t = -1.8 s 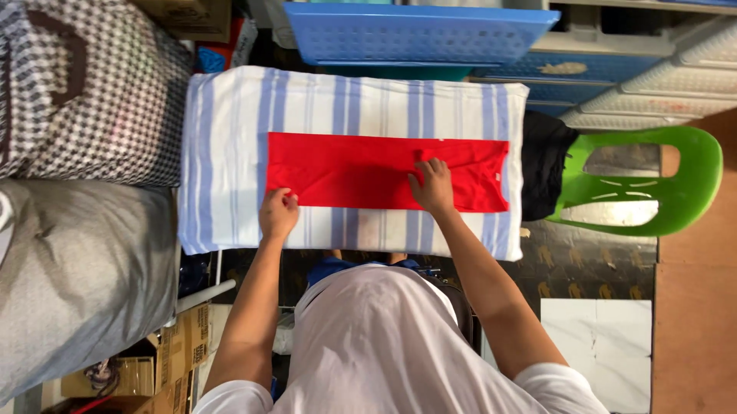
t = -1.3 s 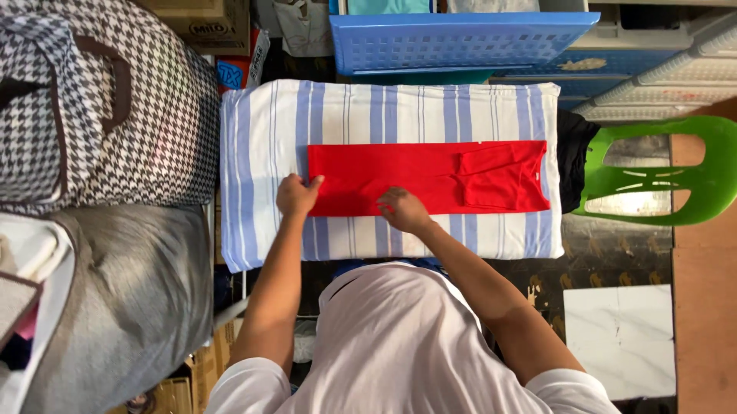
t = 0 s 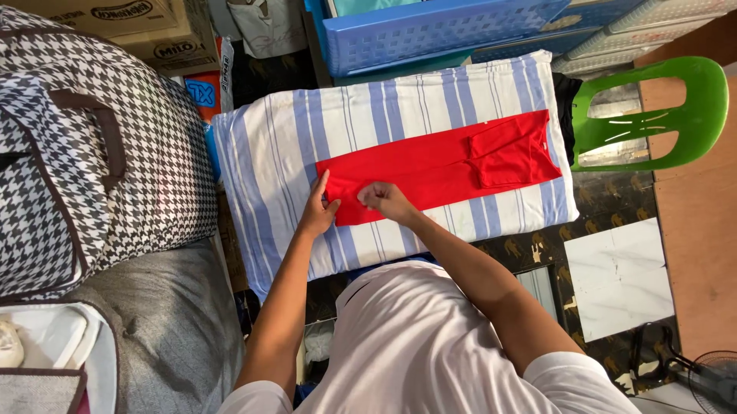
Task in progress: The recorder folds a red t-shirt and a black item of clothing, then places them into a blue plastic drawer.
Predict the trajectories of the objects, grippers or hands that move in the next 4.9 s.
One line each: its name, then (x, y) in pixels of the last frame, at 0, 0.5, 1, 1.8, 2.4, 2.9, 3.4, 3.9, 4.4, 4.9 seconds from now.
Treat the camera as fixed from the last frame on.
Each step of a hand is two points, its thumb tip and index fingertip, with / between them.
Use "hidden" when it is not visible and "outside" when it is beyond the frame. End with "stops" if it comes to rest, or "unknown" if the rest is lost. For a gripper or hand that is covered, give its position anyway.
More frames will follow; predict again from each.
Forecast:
red t-shirt: (438, 168) (470, 159) (493, 161) (512, 150) (512, 150) (522, 150) (517, 149) stops
left hand: (339, 200)/(328, 168) (380, 183)/(365, 144) (549, 164)/(540, 122) (495, 194)/(485, 182) (495, 197)/(489, 190) (498, 191)/(491, 185) (513, 184)/(499, 151) (459, 125)/(450, 124) (465, 131)/(459, 128) (470, 133)/(461, 131)
right hand: (362, 197)/(360, 198) (406, 152)/(390, 162) (524, 135)/(502, 137) (549, 149)/(543, 125) (556, 152)/(551, 119) (565, 147)/(569, 118) (532, 149)/(546, 116) (524, 149)/(541, 115) stops

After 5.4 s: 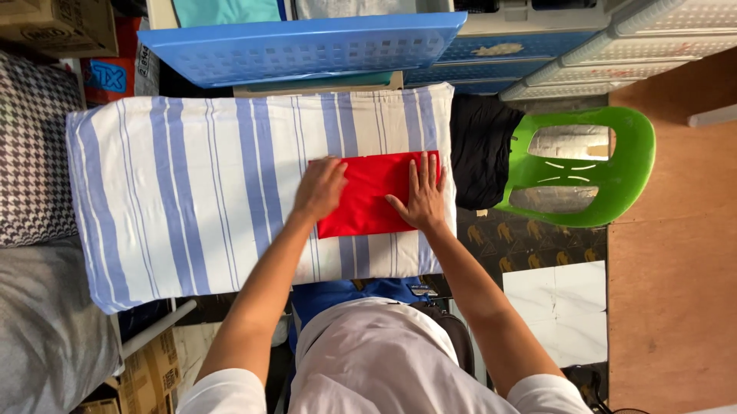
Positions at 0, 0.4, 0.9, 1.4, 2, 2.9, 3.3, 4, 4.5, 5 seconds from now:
red t-shirt: (375, 194) (374, 191) (379, 186) (380, 189) (381, 187) (376, 189) (364, 199) (320, 134) outside outside
left hand: (341, 176)/(335, 158) (327, 192)/(312, 170) (330, 233)/(323, 231) (327, 232)/(325, 231) (349, 223)/(329, 196) (332, 198)/(330, 190) (327, 210)/(339, 202) (316, 208)/(304, 178) (267, 56)/(254, 32) (241, 69)/(238, 59)
right hand: (387, 196)/(416, 159) (393, 199)/(417, 159) (394, 213)/(409, 175) (393, 215)/(410, 177) (392, 226)/(414, 179) (426, 225)/(406, 239) (433, 210)/(400, 200) (374, 29)/(338, 19) outside outside

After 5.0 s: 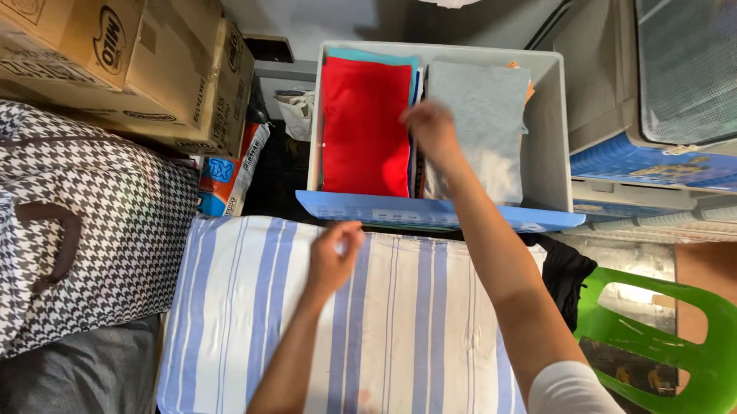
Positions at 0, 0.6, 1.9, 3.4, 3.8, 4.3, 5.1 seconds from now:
black t-shirt: (564, 276) (564, 276) (564, 276) (564, 276) (564, 276) (564, 276) (537, 271)
left hand: (359, 235)/(358, 224) (372, 189)/(357, 174) (359, 248)/(348, 232) (413, 344)/(413, 333) (474, 344)/(473, 330) (494, 348)/(491, 324) (506, 344)/(501, 322)
right hand: (412, 117)/(413, 117) (330, 123)/(328, 94) (429, 229)/(428, 227) (492, 364)/(490, 354) (544, 375)/(537, 366) (550, 356)/(547, 349) (526, 326)/(529, 330)

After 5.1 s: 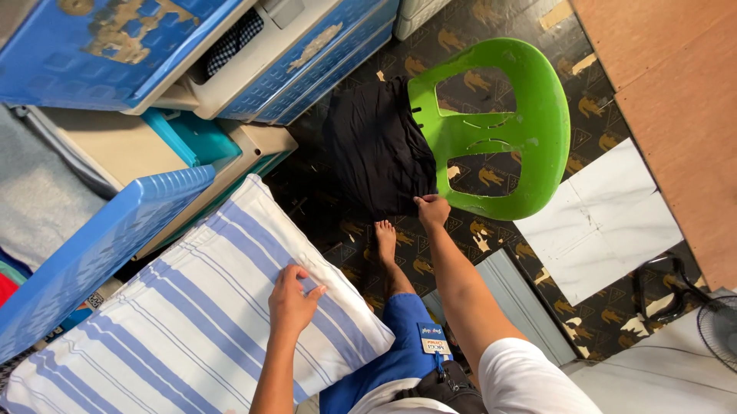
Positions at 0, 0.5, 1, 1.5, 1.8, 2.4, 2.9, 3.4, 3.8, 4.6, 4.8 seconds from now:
black t-shirt: (378, 147) (370, 181) (353, 273) (350, 271) (377, 243) (333, 248) outside outside outside (218, 376) (203, 410)
left hand: (325, 290)/(305, 277) (320, 305)/(300, 293) (309, 314)/(299, 301) (354, 298)/(336, 287) (345, 226)/(355, 211) (291, 279)/(315, 236) outside outside outside outside outside
right hand: (416, 198)/(424, 197) (415, 199)/(411, 192) (429, 239)/(444, 221) (385, 270)/(400, 257) (435, 226)/(443, 208) (367, 253)/(373, 187) outside outside outside/(196, 409) (311, 378)/(323, 373) (325, 375)/(327, 379)

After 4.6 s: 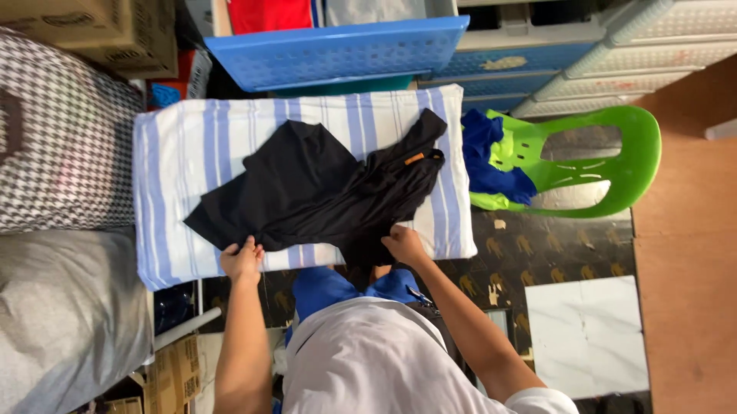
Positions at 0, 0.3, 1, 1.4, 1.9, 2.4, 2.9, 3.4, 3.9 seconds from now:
black t-shirt: (322, 190) (327, 187) (362, 159) (286, 18) (302, 131) (297, 134) (295, 108) (309, 155) (314, 177)
left hand: (248, 236)/(239, 240) (235, 224)/(231, 234) (225, 142)/(228, 144) outside (151, 204)/(153, 194) (129, 143)/(136, 140) (80, 146)/(74, 136) (152, 219)/(157, 209) (189, 273)/(190, 270)
right hand: (386, 237)/(395, 241) (468, 189)/(469, 191) (513, 100)/(487, 89) unknown

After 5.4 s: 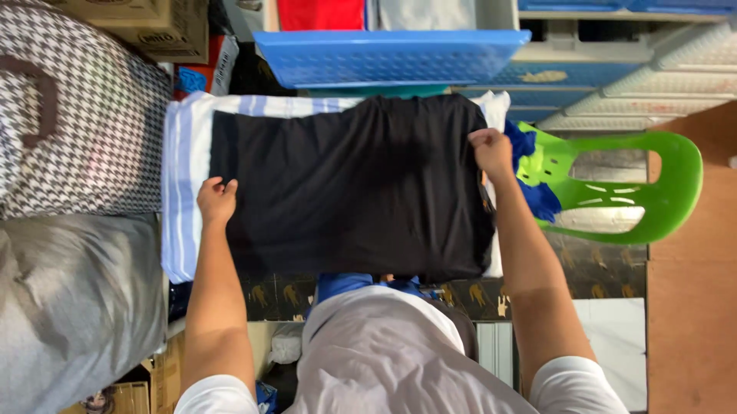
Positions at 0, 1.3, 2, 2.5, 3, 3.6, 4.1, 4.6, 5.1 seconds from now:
black t-shirt: (351, 186) (325, 181) (334, 160) (320, 158) (319, 171) (320, 180) (321, 179) (329, 179) (338, 182)
left hand: (235, 182)/(219, 179) (190, 70)/(187, 75) (209, 197)/(192, 204) (165, 192)/(160, 167) (173, 249)/(170, 216) (179, 267)/(166, 242) (235, 239)/(218, 220) (224, 191)/(212, 187) (208, 103)/(191, 109)
right hand: (476, 137)/(472, 137) (488, 93)/(491, 95) (429, 232)/(443, 239) (455, 197)/(456, 192) (447, 245)/(454, 246) (454, 271)/(455, 275) (477, 242)/(482, 248) (470, 153)/(473, 158) (452, 90)/(461, 94)

